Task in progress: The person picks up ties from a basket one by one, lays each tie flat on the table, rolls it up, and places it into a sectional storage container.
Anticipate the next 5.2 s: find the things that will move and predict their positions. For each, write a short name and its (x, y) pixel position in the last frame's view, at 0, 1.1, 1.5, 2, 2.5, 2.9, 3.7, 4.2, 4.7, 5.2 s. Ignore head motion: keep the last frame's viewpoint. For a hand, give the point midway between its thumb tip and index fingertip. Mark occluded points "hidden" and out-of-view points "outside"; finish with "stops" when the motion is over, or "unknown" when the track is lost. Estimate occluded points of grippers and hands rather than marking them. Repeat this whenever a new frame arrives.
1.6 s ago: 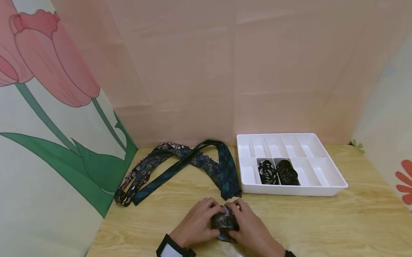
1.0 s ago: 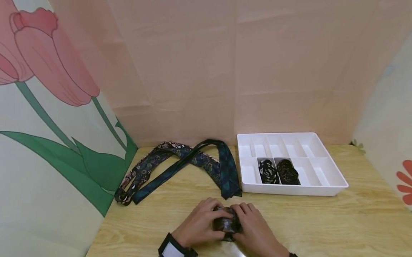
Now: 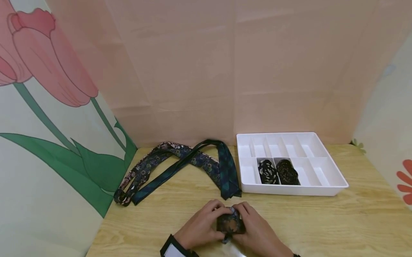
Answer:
dark brown-gray patterned rolled tie: (230, 223) (229, 210) (230, 216) (231, 217) (234, 217) (243, 194) (253, 163) (249, 164) (250, 167) (250, 169)
left hand: (241, 223) (242, 208) (244, 215) (241, 217) (238, 214) (231, 193) (251, 175) stops
right hand: (241, 223) (247, 215) (243, 214) (240, 218) (242, 219) (252, 193) (264, 163) (261, 166) (262, 167) (264, 170)

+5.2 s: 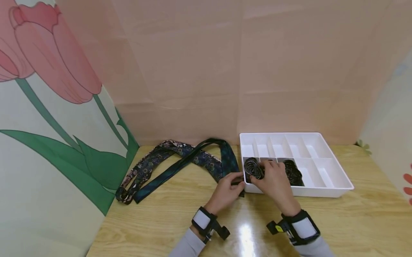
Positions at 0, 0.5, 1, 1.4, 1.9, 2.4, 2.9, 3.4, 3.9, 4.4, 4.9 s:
green and navy plaid tie: (198, 148) (198, 148) (198, 148) (197, 150) (199, 151) (216, 181) (227, 213) (234, 215) (237, 209) (242, 210) (244, 206)
left hand: (256, 177) (253, 178) (204, 167) (182, 173) (189, 180) (227, 205) (226, 210) (211, 198) (196, 190) (192, 189) (191, 189)
right hand: (267, 171) (266, 171) (271, 176) (269, 186) (262, 199) (242, 198) (241, 220) (251, 223) (269, 223) (288, 225) (295, 221)

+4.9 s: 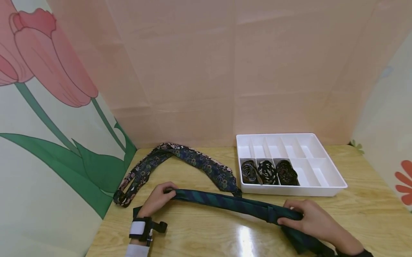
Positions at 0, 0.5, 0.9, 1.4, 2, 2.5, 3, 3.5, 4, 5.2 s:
green and navy plaid tie: (241, 206) (242, 210) (242, 208) (243, 208) (246, 209) (251, 208) (254, 210) (254, 209) (254, 210) (260, 210)
left hand: (188, 190) (186, 191) (177, 190) (158, 199) (151, 201) (153, 199) (155, 199) (153, 194) (154, 200) (163, 199)
right hand: (291, 220) (304, 220) (313, 225) (324, 236) (336, 220) (349, 212) (357, 212) (360, 212) (347, 206) (227, 212)

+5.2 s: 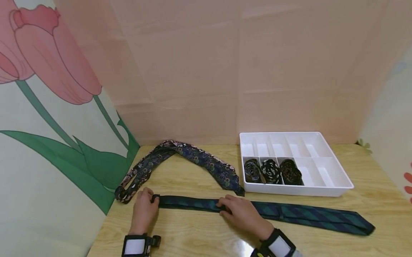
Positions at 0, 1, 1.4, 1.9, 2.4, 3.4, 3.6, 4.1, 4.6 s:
left hand: (165, 196) (175, 197) (187, 198) (187, 199) (193, 204) (192, 202) (192, 202) (199, 204) (206, 205)
right hand: (229, 211) (229, 210) (229, 211) (229, 211) (229, 211) (193, 200) (195, 201) (199, 202) (204, 203)

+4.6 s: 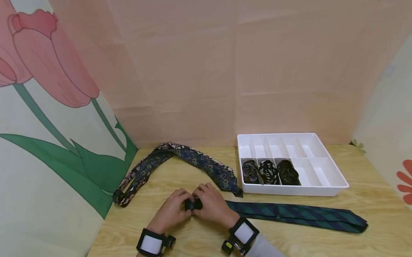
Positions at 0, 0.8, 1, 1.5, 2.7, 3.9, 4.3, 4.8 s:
left hand: (205, 206) (211, 207) (212, 209) (217, 210) (219, 210) (225, 216) stops
right hand: (203, 204) (210, 206) (211, 207) (216, 210) (221, 210) (223, 215) stops

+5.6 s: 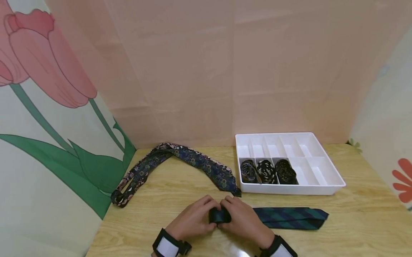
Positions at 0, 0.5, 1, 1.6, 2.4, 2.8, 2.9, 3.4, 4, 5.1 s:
green and navy plaid tie: (263, 216) (221, 217) (222, 217) (224, 220) (229, 221) (230, 222) (230, 221) (230, 222) (231, 223) (234, 223)
left hand: (229, 218) (230, 218) (233, 218) (235, 220) (241, 221) (241, 222) (241, 222) (237, 221) (242, 223) (245, 223)
right hand: (229, 218) (230, 217) (231, 218) (231, 218) (239, 220) (240, 222) (241, 222) (242, 222) (241, 220) (245, 221)

